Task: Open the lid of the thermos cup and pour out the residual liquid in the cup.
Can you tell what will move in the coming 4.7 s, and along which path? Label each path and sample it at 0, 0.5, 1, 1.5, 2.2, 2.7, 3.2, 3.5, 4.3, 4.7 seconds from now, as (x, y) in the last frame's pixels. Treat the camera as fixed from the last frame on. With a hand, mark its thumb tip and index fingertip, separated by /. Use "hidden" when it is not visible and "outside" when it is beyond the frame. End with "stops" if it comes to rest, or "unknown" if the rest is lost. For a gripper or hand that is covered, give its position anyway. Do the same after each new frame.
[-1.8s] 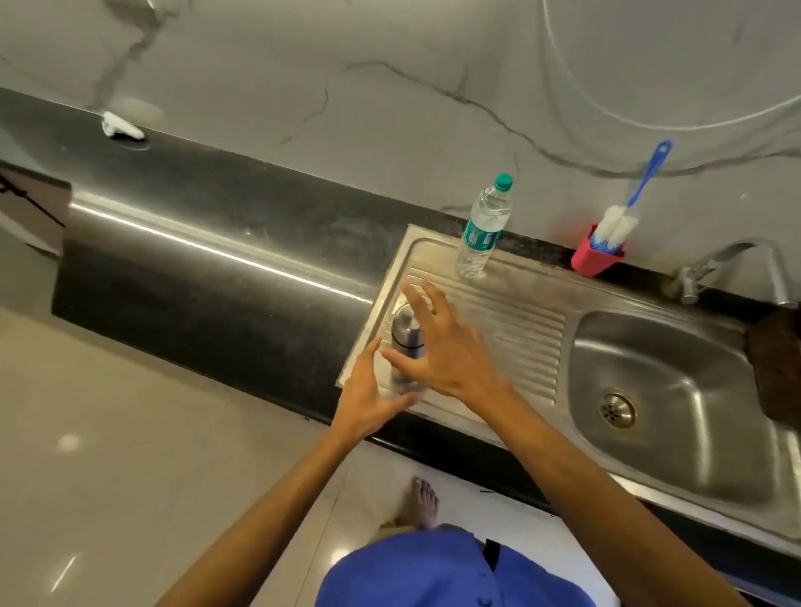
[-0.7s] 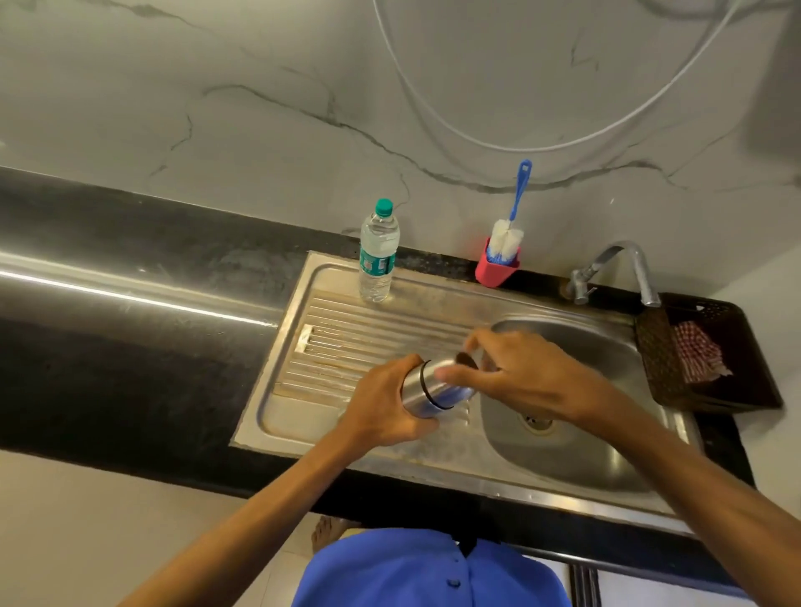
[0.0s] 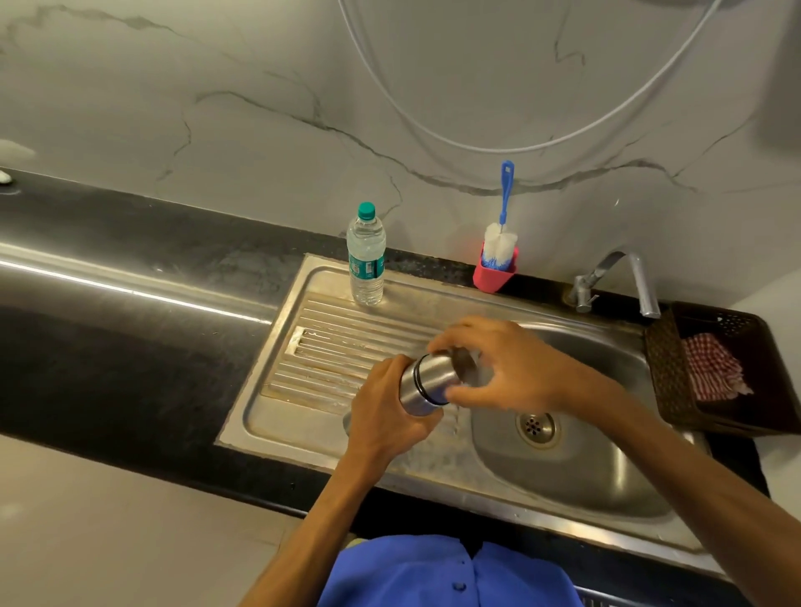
stainless steel thermos body: (396, 398) (369, 391) (225, 396) (235, 387) (368, 375) (408, 368) (407, 369) (390, 373) (176, 385) (133, 416)
steel thermos cup lid: (446, 374) (433, 351) (341, 418) (331, 427) stops
black thermos stopper: hidden (389, 365) (218, 354) (244, 355) (362, 348) (425, 332) (425, 333) (410, 336) (302, 413) (364, 414)
left hand: (440, 409)/(418, 372) (396, 407)/(376, 374) (256, 388)/(223, 362) (258, 393)/(231, 363) (402, 387)/(388, 354) (448, 376)/(419, 333) (448, 378)/(418, 340) (428, 382)/(399, 347) (214, 380)/(172, 348) (171, 411)/(121, 377)
right hand: (438, 386)/(432, 353) (436, 384)/(408, 323) (331, 442)/(340, 408) (268, 353)/(307, 321) (334, 325)/(353, 327) (428, 377)/(393, 303) (411, 354)/(419, 322) (389, 364)/(397, 318) (293, 433)/(298, 389) (355, 436)/(357, 404)

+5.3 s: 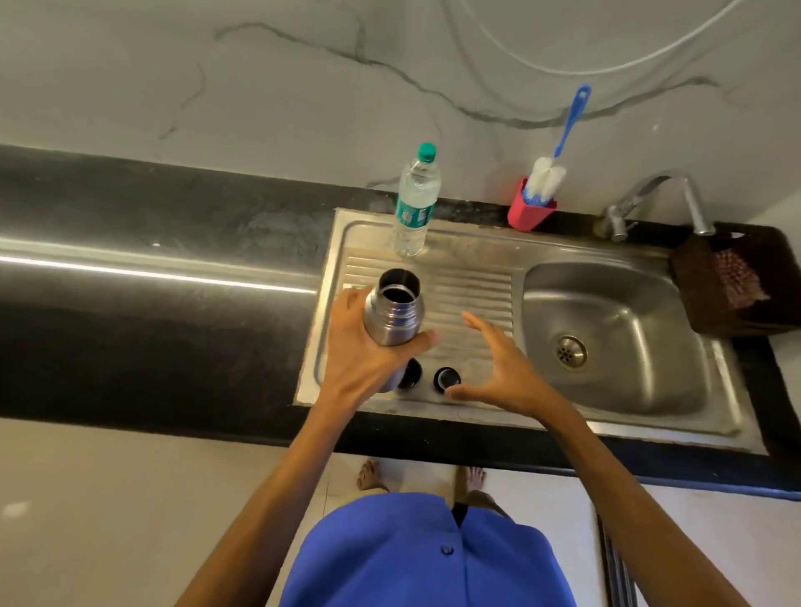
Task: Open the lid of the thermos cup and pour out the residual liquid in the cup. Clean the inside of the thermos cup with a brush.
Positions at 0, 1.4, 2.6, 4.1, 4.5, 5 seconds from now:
stainless steel thermos body: (393, 329) outside (587, 305) (502, 267) (499, 278) (502, 280)
blue and white bottle brush: (552, 164) (552, 164) (552, 164) (605, 137) (632, 125) (664, 147)
left hand: (438, 337)/(398, 300) (606, 281)/(613, 305) (624, 316)/(588, 281) (528, 279)/(506, 248) (526, 289)/(504, 258) (524, 297)/(506, 264)
right hand: (445, 391)/(461, 312) outside (617, 362)/(605, 317) (663, 118)/(652, 127) (698, 103)/(684, 109) (720, 124)/(717, 125)

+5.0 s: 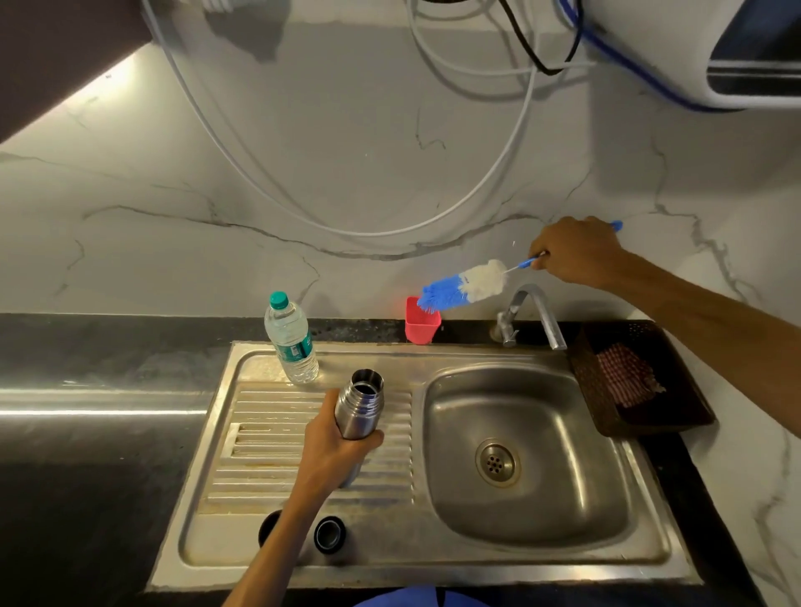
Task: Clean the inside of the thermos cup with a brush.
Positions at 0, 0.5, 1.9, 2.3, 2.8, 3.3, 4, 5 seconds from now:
stainless steel thermos body: (355, 423) (420, 391) (500, 424) (523, 429) (526, 447) (455, 448) (438, 450) (402, 433)
blue and white bottle brush: (507, 272) (626, 319) (761, 405) (663, 437) (650, 475) (651, 493) (602, 452) (492, 401)
left hand: (380, 439)/(358, 405) (441, 418)/(426, 381) (532, 455)/(526, 404) (567, 465)/(556, 408) (562, 487)/(554, 424) (494, 479)/(486, 426) (481, 475)/(465, 417) (425, 465)/(430, 410)
right hand: (532, 257)/(535, 255) (713, 318)/(693, 307) outside (767, 467)/(749, 451) (697, 483)/(738, 529) (748, 525)/(744, 521) (666, 462)/(687, 464) (536, 367)/(529, 375)

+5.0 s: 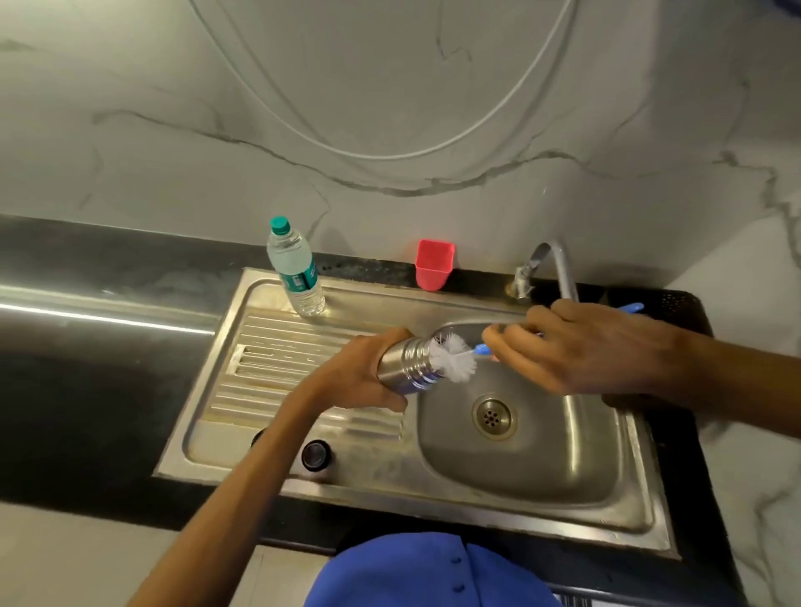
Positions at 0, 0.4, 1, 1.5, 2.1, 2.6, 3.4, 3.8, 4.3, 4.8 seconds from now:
stainless steel thermos body: (386, 370) (368, 324) (369, 351) (370, 346) (332, 346) (340, 340) (337, 317) (338, 318) (337, 321) (347, 325)
blue and white bottle brush: (482, 350) (467, 338) (516, 303) (526, 296) (575, 255) (531, 200) (478, 211) (463, 225) (470, 215) (484, 202)
left hand: (403, 405)/(417, 353) (396, 343)/(396, 298) (399, 380)/(391, 326) (398, 373)/(393, 323) (348, 380)/(345, 335) (362, 358)/(352, 315) (364, 336)/(347, 295) (364, 338)/(348, 296) (363, 342)/(347, 301) (372, 349)/(357, 306)
right hand: (529, 317)/(522, 326) (483, 327)/(489, 360) (559, 282)/(558, 303) (567, 280)/(551, 287) (625, 234)/(600, 231) (567, 182)/(577, 193) (497, 203)/(502, 198) (478, 219)/(487, 211) (489, 211)/(495, 198) (503, 196)/(516, 188)

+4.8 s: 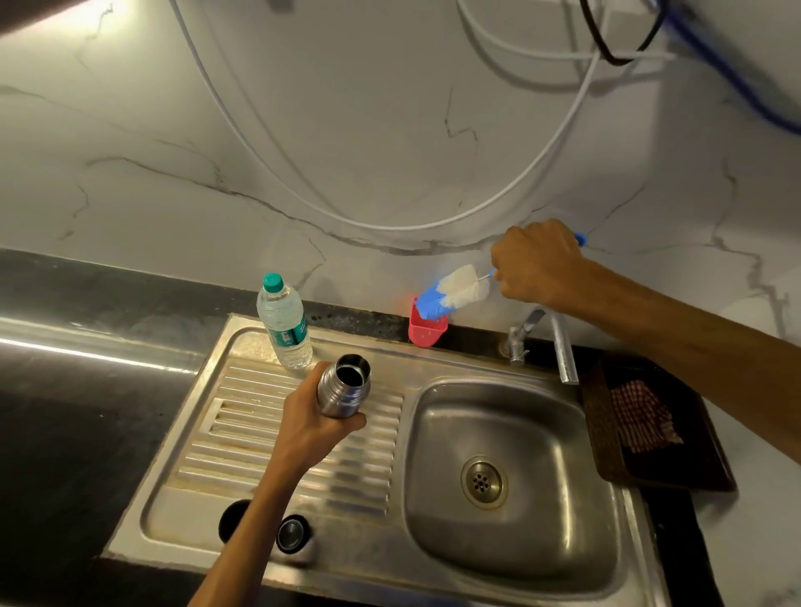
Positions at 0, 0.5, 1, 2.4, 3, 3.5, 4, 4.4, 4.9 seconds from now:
stainless steel thermos body: (338, 395) (356, 405) (417, 388) (436, 415) (473, 412) (443, 415) (411, 425) (436, 419) (406, 421)
blue and white bottle brush: (486, 277) (518, 272) (664, 309) (657, 404) (573, 430) (583, 432) (559, 435) (540, 420) (509, 428)
left hand: (363, 423)/(350, 377) (379, 433)/(368, 391) (440, 419)/(427, 380) (463, 446)/(463, 396) (493, 451)/(495, 387) (470, 449)/(460, 386) (449, 453)/(435, 397) (474, 449)/(457, 395) (437, 451)/(426, 399)
right hand: (504, 272)/(518, 266) (543, 258)/(563, 272) (760, 286)/(722, 295) (708, 397)/(669, 370) (613, 428)/(622, 426) (629, 430)/(647, 429) (597, 448)/(602, 440) (568, 434)/(543, 414) (607, 398)/(627, 416)

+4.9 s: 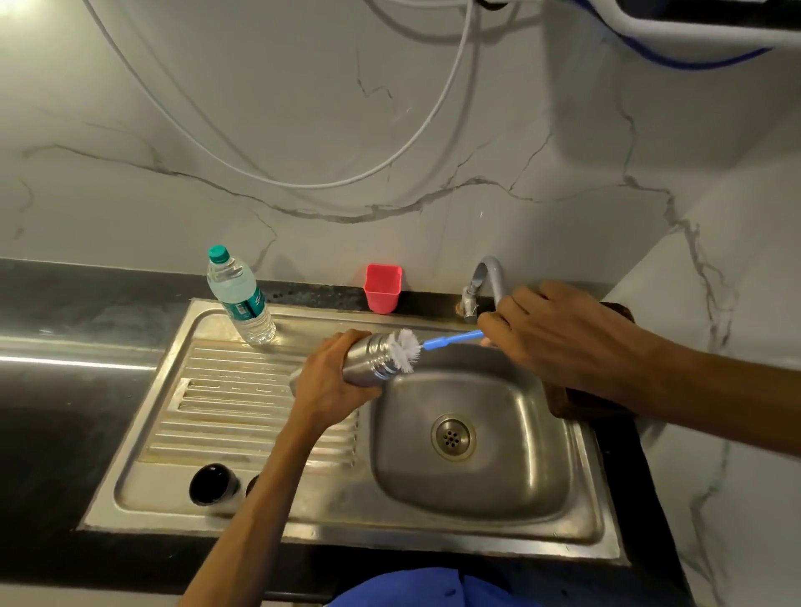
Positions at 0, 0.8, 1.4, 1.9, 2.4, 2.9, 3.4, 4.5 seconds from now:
stainless steel thermos body: (350, 367) (319, 375) (351, 394) (311, 392) (289, 398) (233, 390) (228, 367) (266, 340)
blue and white bottle brush: (423, 347) (434, 357) (411, 382) (426, 358) (421, 362) (469, 295) (397, 252) (406, 237)
left hand: (381, 391)/(369, 346) (357, 396)/(343, 351) (380, 418)/(372, 370) (343, 417)/(335, 365) (318, 427)/(312, 376) (257, 414)/(241, 373) (253, 382)/(230, 346) (288, 347)/(271, 318)
right hand: (503, 309)/(523, 324) (494, 338)/(533, 362) (453, 363)/(508, 372) (484, 332)/(549, 337) (487, 335)/(552, 341) (521, 268)/(553, 273) (439, 225)/(474, 235) (440, 208)/(470, 213)

